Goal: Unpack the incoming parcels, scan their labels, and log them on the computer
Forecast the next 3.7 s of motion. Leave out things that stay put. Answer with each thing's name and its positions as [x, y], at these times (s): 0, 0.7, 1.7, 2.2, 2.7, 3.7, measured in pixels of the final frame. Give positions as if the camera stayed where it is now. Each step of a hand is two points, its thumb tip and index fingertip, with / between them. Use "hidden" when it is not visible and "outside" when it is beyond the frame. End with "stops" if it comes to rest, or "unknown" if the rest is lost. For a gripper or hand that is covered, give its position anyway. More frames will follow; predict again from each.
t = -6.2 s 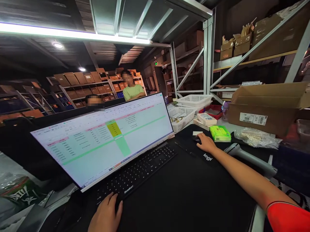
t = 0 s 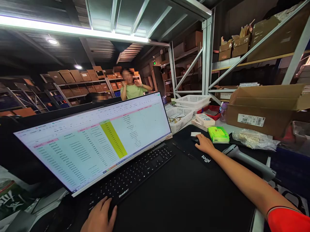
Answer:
black computer mouse: [196, 140] [196, 140] [196, 140] [196, 140] [194, 144] [192, 146]
left hand: [113, 206]/[112, 198] [112, 205]/[111, 199] [112, 206]/[111, 199] [111, 207]/[110, 199] [109, 211]/[110, 200] [108, 213]/[110, 201]
right hand: [196, 143]/[195, 138] [196, 144]/[194, 138] [196, 144]/[194, 137] [196, 144]/[193, 135] [193, 148]/[189, 140] [191, 149]/[187, 144]

